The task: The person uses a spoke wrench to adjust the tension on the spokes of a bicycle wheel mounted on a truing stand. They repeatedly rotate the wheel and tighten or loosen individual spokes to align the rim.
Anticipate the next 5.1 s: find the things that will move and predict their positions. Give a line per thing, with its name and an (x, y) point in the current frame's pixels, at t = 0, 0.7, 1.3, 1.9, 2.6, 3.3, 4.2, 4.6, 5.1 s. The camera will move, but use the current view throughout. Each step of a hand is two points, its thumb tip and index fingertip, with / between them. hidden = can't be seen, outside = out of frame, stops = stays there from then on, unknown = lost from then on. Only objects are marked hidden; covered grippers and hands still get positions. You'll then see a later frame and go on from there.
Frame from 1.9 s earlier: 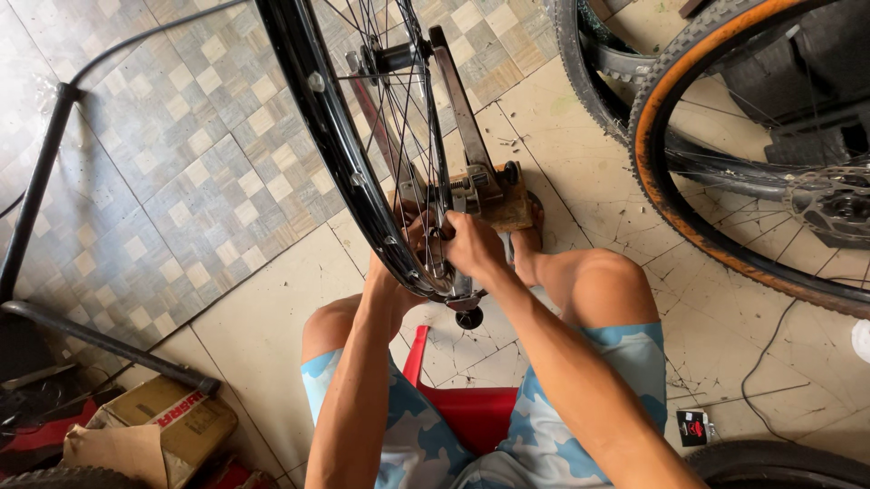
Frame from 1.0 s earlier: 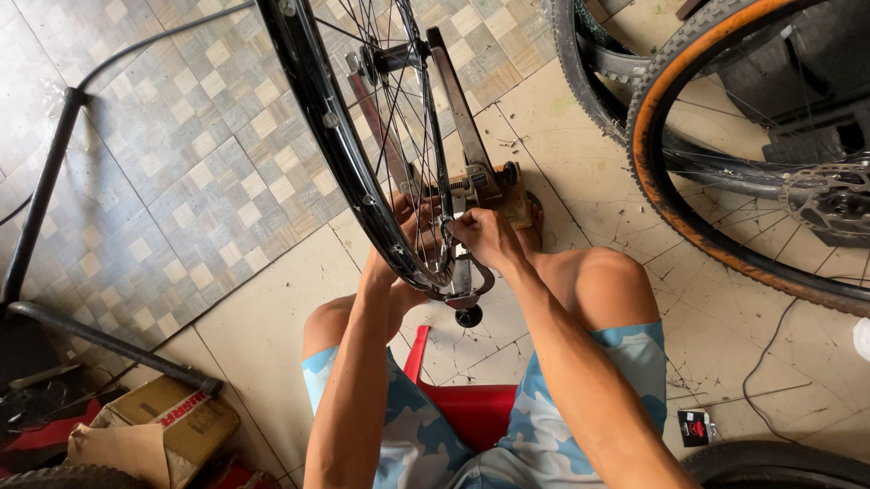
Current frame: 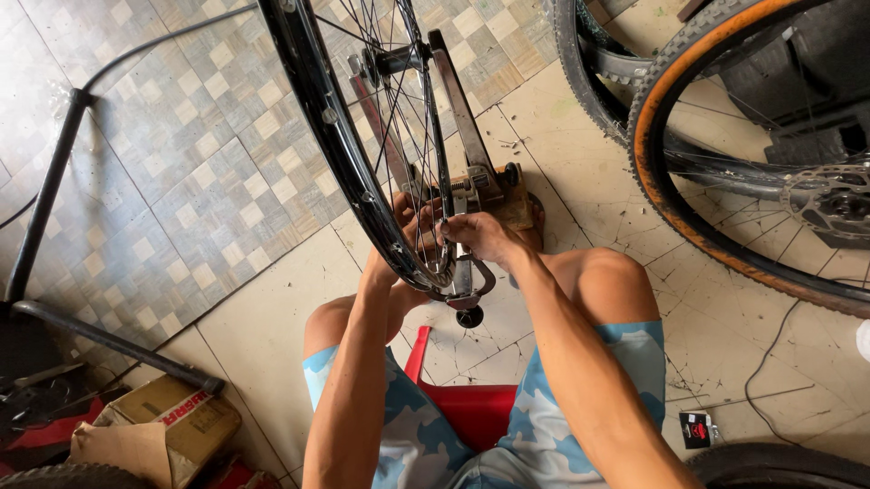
right hand: (441, 230)/(441, 241) (439, 237)/(451, 236) (455, 227)/(448, 221) (446, 225)/(438, 224) (434, 235)/(453, 231) (447, 240)/(440, 236) (445, 216)/(455, 223) (454, 222)/(465, 229) (446, 225)/(457, 212)

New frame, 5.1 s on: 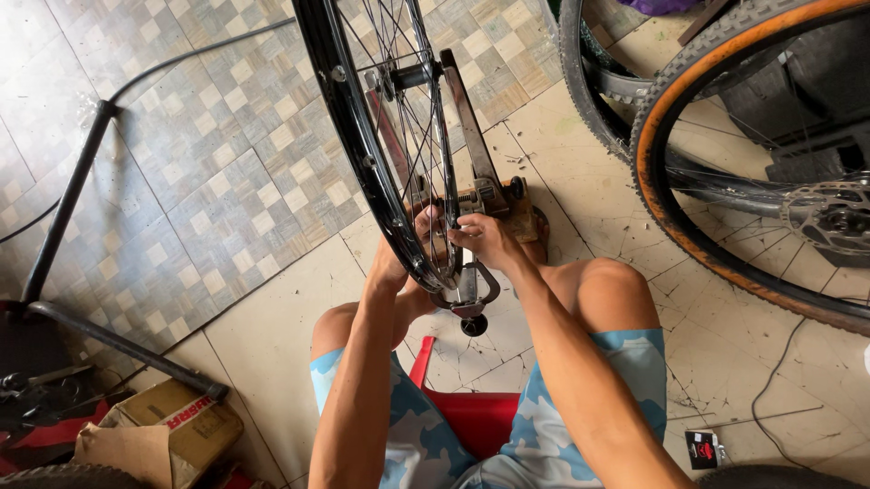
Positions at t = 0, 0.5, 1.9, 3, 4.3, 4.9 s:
black spoked bicycle wheel without tire: (408, 77) (411, 80) (408, 71) (402, 75) (404, 111) (404, 89)
small round metal spoke wrench: (451, 228) (450, 234) hidden (475, 187) (489, 231) (487, 233)
left hand: (427, 213)/(435, 206) (434, 212)/(440, 221) (432, 208)/(445, 203) (434, 220)/(437, 227) (440, 262)/(409, 251) (456, 285)/(431, 260)
right hand: (451, 234)/(463, 223) (438, 232)/(465, 236) (468, 221)/(467, 228) (485, 187)/(484, 189) (488, 234)/(495, 228) (487, 237)/(494, 231)

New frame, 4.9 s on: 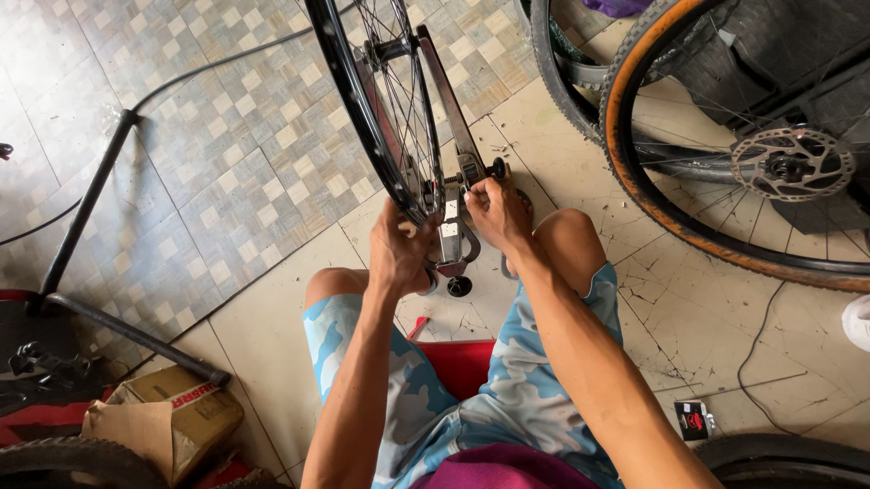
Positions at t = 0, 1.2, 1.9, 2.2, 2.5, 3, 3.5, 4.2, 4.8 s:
black spoked bicycle wheel without tire: (389, 50) (393, 51) (398, 37) (391, 57) (396, 61) (397, 66) (405, 73) (398, 64) (403, 65)
small round metal spoke wrench: (468, 194) (471, 191) (458, 184) (445, 200) (443, 203) (442, 199) (445, 207) (446, 199) (444, 205)
left hand: (435, 219)/(416, 202) (387, 127)/(362, 120) (372, 124)/(363, 120) (386, 174)/(389, 180) (431, 184)/(430, 189) (436, 183)/(440, 188) (443, 195)/(440, 197) (435, 172)/(424, 174) (437, 178)/(429, 176)
right hand: (468, 196)/(474, 194) (469, 189)/(474, 192) (459, 191)/(462, 187) (452, 201)/(454, 203) (446, 204)/(449, 206) (435, 204)/(444, 203) (435, 215)/(450, 213) (458, 205)/(444, 196) (447, 214)/(438, 206)

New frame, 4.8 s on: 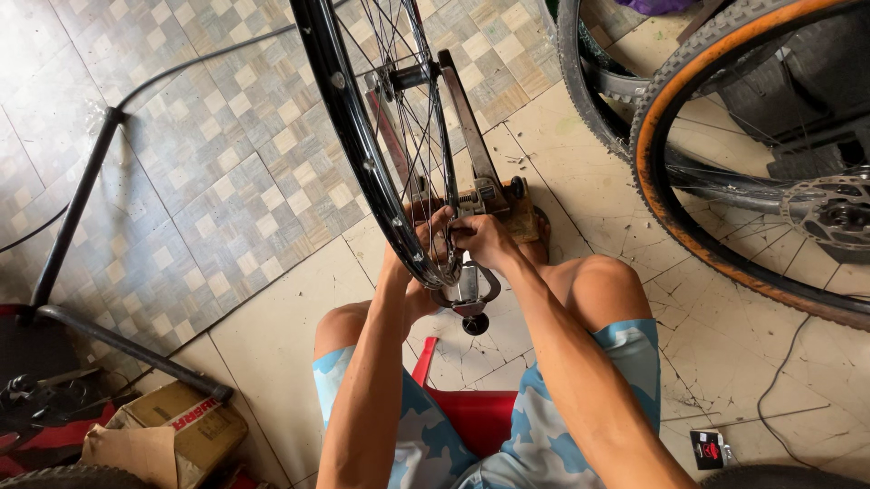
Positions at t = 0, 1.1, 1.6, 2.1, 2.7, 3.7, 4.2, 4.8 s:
right hand: (456, 240)/(446, 229) (453, 240)/(450, 229) (449, 236)/(443, 242) (436, 247)/(453, 240) (447, 236)/(449, 252) (457, 233)/(460, 242) (476, 235)/(475, 232) (463, 235)/(466, 243)

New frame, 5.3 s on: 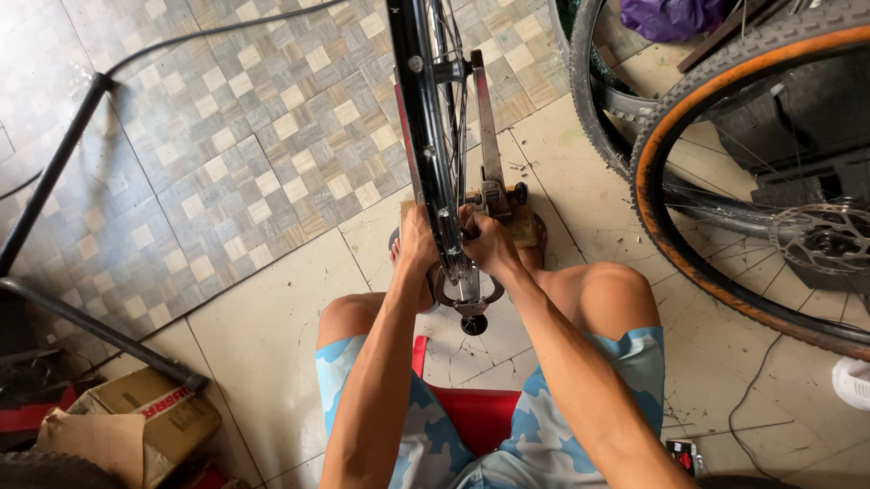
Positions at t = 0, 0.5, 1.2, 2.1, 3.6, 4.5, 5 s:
black spoked bicycle wheel without tire: (442, 72) (438, 69) (432, 71) (435, 70) (432, 76) (438, 58) (424, 56)
small round metal spoke wrench: (468, 228) (467, 220) (460, 232) (458, 235) (464, 226) (477, 215) (486, 207)
left hand: (459, 211)/(446, 225) (466, 209)/(455, 207) (461, 203)/(451, 200) (461, 202)/(453, 208) (462, 206)/(451, 222) (459, 203)/(455, 199) (440, 225)/(444, 214)
right hand: (454, 239)/(470, 239) (467, 219)/(466, 228) (464, 229)/(459, 233) (465, 232)/(459, 242) (450, 232)/(469, 238) (489, 210)/(489, 226) (490, 206)/(498, 214)

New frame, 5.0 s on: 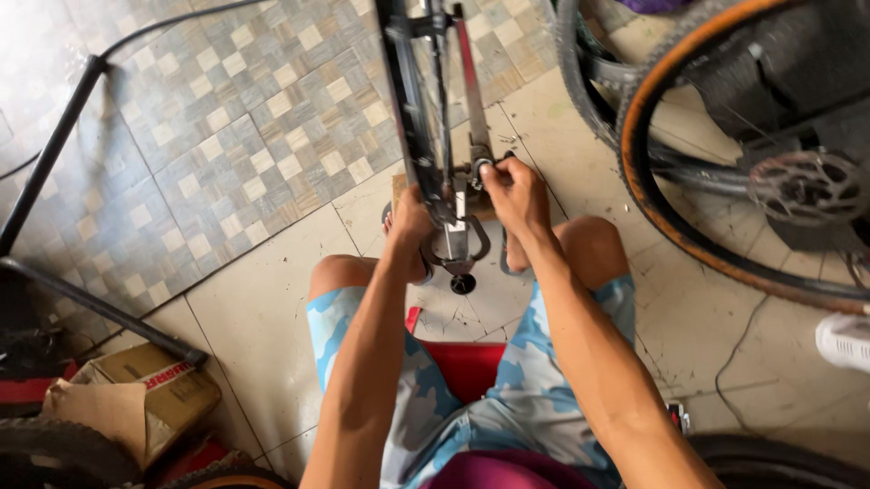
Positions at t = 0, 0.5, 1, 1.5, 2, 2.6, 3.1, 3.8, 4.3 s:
black spoked bicycle wheel without tire: (423, 27) (402, 13) (404, 18) (402, 21) (407, 18) (440, 19) (422, 18) (447, 23) (414, 19)
left hand: (438, 195)/(443, 186) (430, 178)/(433, 177) (431, 173)/(438, 170) (431, 172)/(435, 173) (422, 177)/(425, 181) (406, 140)/(413, 146) (378, 152)/(390, 147) (351, 95)/(381, 113) (392, 166)/(406, 177)

